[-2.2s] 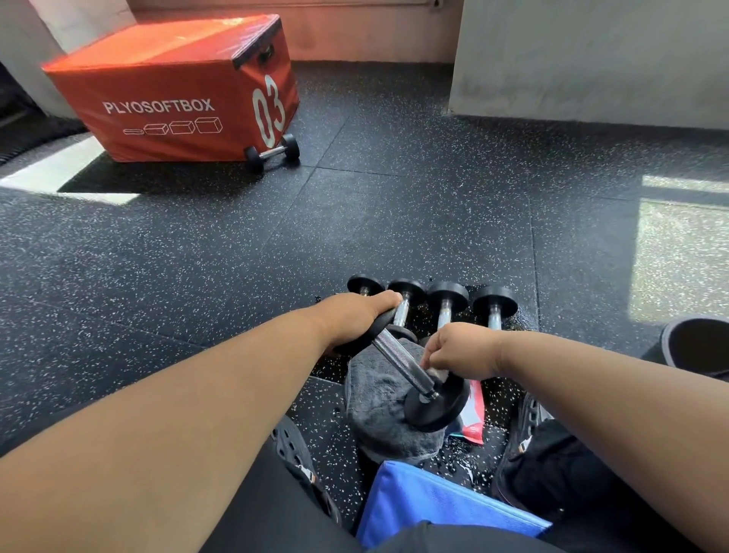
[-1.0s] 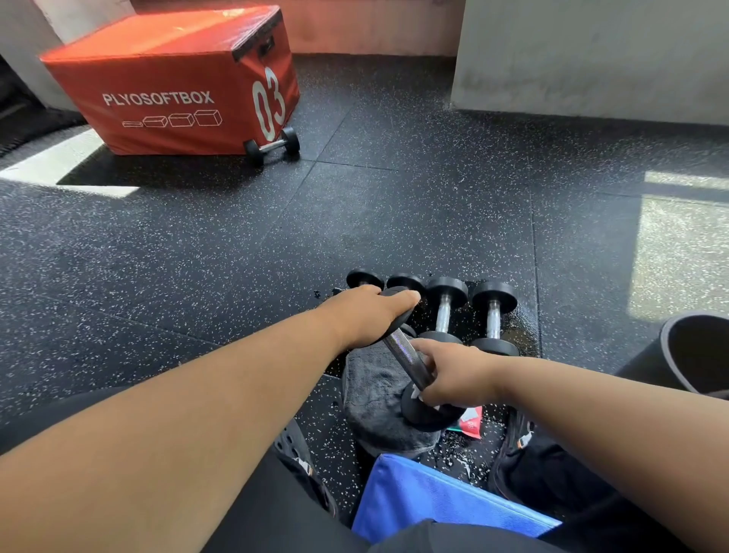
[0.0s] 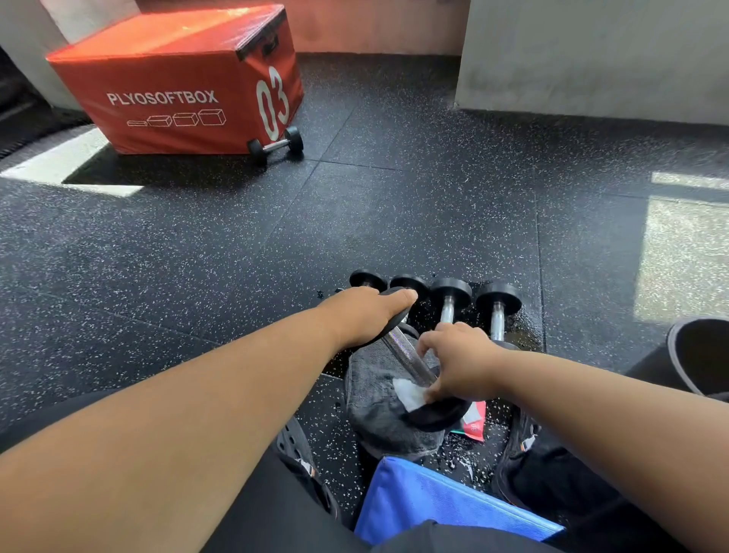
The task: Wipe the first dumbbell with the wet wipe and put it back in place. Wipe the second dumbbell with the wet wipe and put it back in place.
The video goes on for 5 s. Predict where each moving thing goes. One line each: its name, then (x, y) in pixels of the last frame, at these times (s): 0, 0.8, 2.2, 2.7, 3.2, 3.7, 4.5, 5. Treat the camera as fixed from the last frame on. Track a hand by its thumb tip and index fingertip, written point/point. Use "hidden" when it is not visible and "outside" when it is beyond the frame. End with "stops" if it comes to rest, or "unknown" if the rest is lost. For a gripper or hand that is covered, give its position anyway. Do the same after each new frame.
small black dumbbell with chrome handle: (409, 358) (408, 359) (410, 377) (408, 365) (400, 361) (344, 330) (298, 310) (308, 303)
white wet wipe: (410, 393) (424, 390) hidden hidden hidden hidden hidden (437, 311)
left hand: (420, 287)/(390, 310) (419, 289)/(389, 303) (418, 350)/(407, 289) (407, 346)/(383, 347) (397, 317)/(408, 342) (354, 289)/(358, 307) (303, 308)/(297, 310) (311, 302)/(307, 305)
right hand: (420, 397)/(420, 359) (419, 396)/(418, 367) (414, 381)/(409, 370) (396, 369)/(406, 362) (437, 369)/(414, 349) (437, 299)/(435, 306) (440, 308)/(431, 306) (441, 310)/(422, 299)

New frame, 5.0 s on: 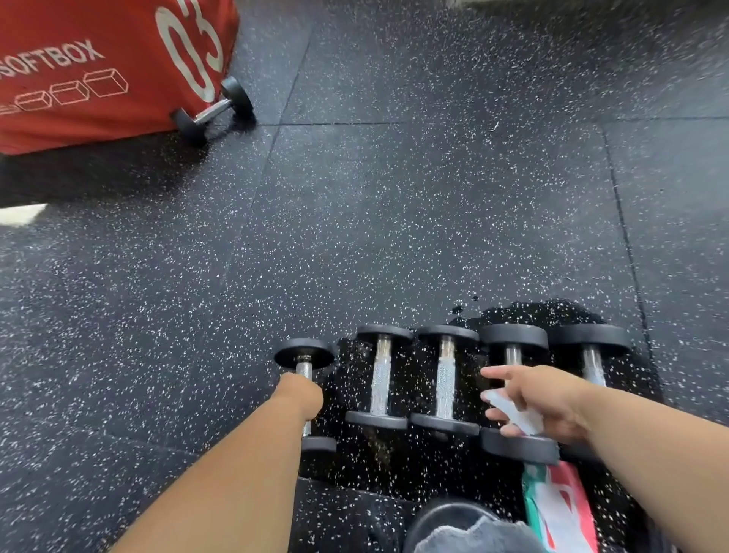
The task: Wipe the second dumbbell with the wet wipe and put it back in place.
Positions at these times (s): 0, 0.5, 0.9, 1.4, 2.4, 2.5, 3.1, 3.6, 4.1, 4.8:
small black dumbbell with chrome handle: (304, 396) (318, 371) (323, 375) (319, 368) stops
small black dumbbell with chrome handle: (380, 377) (380, 377) (380, 377) (380, 377) (384, 400) (379, 400) (459, 542) outside outside outside
white wet wipe: (513, 410) (523, 393) (532, 404) (518, 394) (507, 393) (514, 395) (553, 448) outside outside outside
left hand: (308, 393)/(304, 392) (319, 365)/(306, 357) (325, 369)/(312, 359) (346, 323)/(327, 312) (371, 359)/(372, 358) (359, 364)/(362, 360) (387, 457)/(367, 469) outside outside outside
right hand: (521, 412)/(482, 381) (523, 394)/(494, 370) (517, 396)/(512, 386) (516, 391)/(508, 375) (534, 410)/(507, 389) (544, 412)/(512, 392) (581, 458)/(566, 429) outside outside outside

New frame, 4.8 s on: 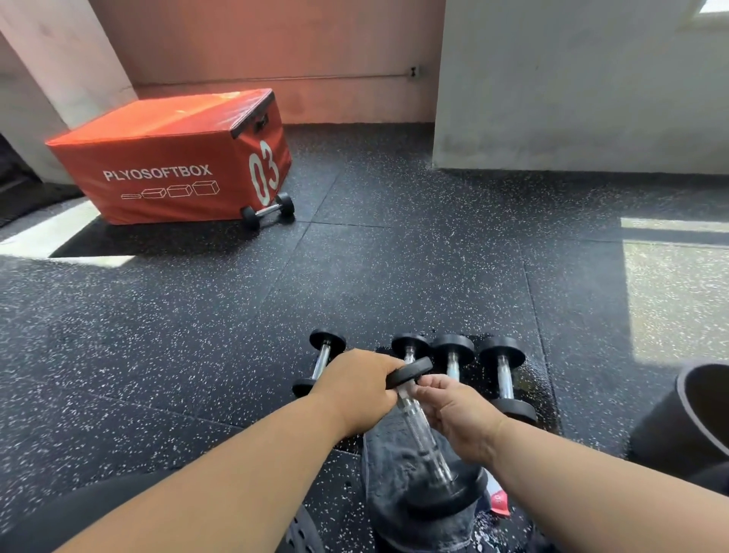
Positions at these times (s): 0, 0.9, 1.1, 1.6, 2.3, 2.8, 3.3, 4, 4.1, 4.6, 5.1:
small black dumbbell with chrome handle: (423, 433) (424, 442) (421, 446) (426, 447) (419, 451) (424, 450) (429, 450) (426, 446) stops
white wet wipe: (411, 389) (403, 403) (398, 406) (397, 404) (390, 406) (397, 404) (399, 407) (402, 412) (400, 413) (398, 403) (398, 405)
left hand: (404, 383)/(394, 389) (419, 370)/(418, 374) (419, 362)/(404, 368) (420, 365)/(407, 367) (411, 370)/(403, 388) (416, 369)/(402, 363) (430, 381)/(412, 367) (424, 377)/(409, 368) (417, 377)/(405, 368) (415, 376)/(407, 370) (424, 372)/(410, 377)
right hand: (406, 389)/(409, 389) (392, 422)/(398, 417) (388, 415)/(400, 417) (384, 411)/(391, 419) (378, 410)/(384, 414) (378, 417)/(380, 420) (391, 422)/(385, 416) (398, 411)/(394, 404) (397, 411)/(392, 407) (383, 420)/(387, 422) (382, 412)/(386, 408)

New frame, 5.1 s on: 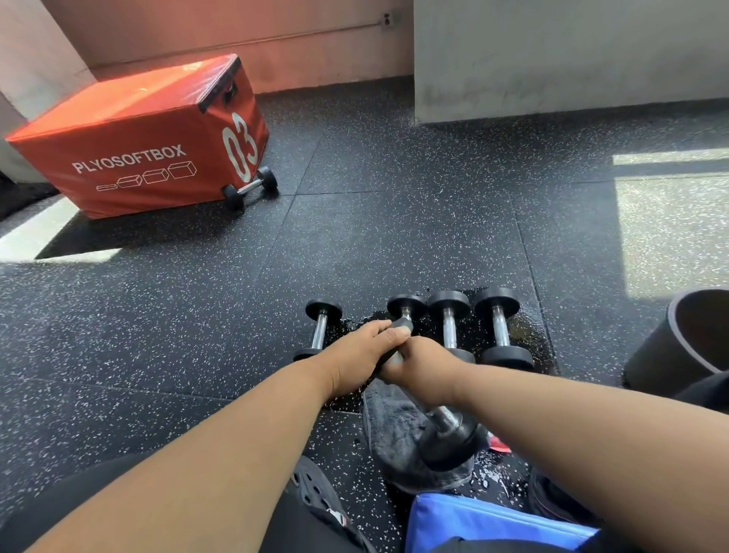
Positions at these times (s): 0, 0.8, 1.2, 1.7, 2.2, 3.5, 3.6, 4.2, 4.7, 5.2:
white wet wipe: (394, 360) (389, 363) (393, 361) (398, 359) (397, 355) (401, 373) (401, 372) (391, 367) (394, 376) (403, 383)
left hand: (415, 325)/(404, 332) (410, 324)/(396, 345) (416, 332)/(403, 327) (414, 335)/(403, 331) (405, 328)/(393, 337) (412, 338)/(396, 331) (413, 337)/(398, 331) (402, 323)/(389, 346) (409, 320)/(375, 359) (408, 331)/(381, 348)
right hand: (379, 368)/(383, 365) (372, 375)/(380, 379) (388, 381)/(385, 396) (374, 384)/(372, 380) (396, 348)/(399, 359) (378, 400)/(390, 400) (379, 398)/(395, 401) (376, 376)/(390, 374) (393, 380)/(397, 363) (389, 392)/(414, 391)

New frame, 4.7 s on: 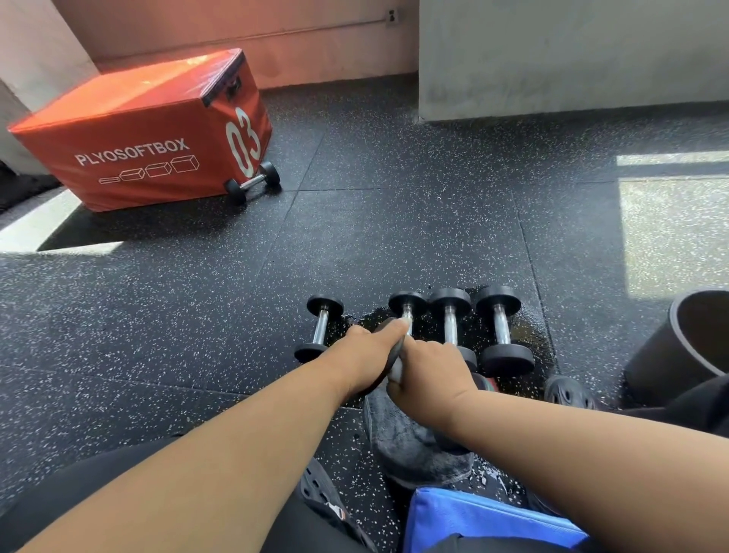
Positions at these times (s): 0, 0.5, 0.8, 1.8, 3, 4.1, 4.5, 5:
small black dumbbell with chrome handle: (417, 391) (418, 389) (425, 391) (428, 402) (416, 387) (426, 391) stops
white wet wipe: (395, 369) (404, 376) (415, 383) (423, 395) (407, 376) (413, 379) (427, 389) (428, 398)
left hand: (411, 313)/(376, 353) (410, 324)/(383, 342) (414, 328)/(388, 340) (422, 360)/(413, 324) (406, 318)/(403, 365) (419, 334)/(400, 323) (419, 335)/(397, 323) (416, 340)/(397, 323)
right hand: (393, 372)/(398, 356) (390, 385)/(415, 383) (404, 407)/(426, 397) (420, 430)/(417, 422) (412, 384)/(414, 380) (389, 407)/(404, 390) (438, 408)/(411, 392) (421, 413)/(437, 407)

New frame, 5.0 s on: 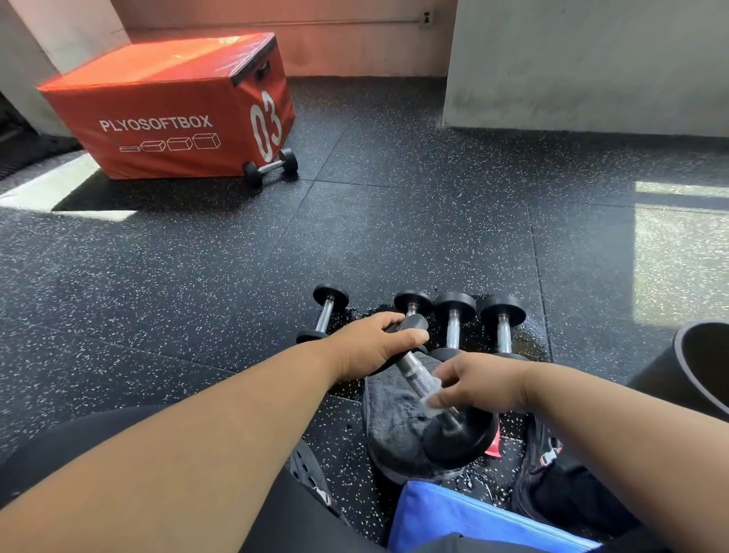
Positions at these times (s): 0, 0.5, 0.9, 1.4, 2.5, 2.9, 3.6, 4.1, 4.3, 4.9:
white wet wipe: (431, 393) (432, 399) (426, 387) (427, 380) (431, 399) (441, 417) (434, 408) (445, 419) (444, 424) (451, 431)
right hand: (423, 406)/(438, 404) (407, 394)/(403, 392) (423, 414)/(419, 405) (412, 398)/(443, 388) (411, 412)/(443, 400) (441, 434)/(432, 407) (430, 425)/(413, 387) (456, 416)/(444, 388) (446, 427)/(439, 389) (429, 435)/(419, 401)

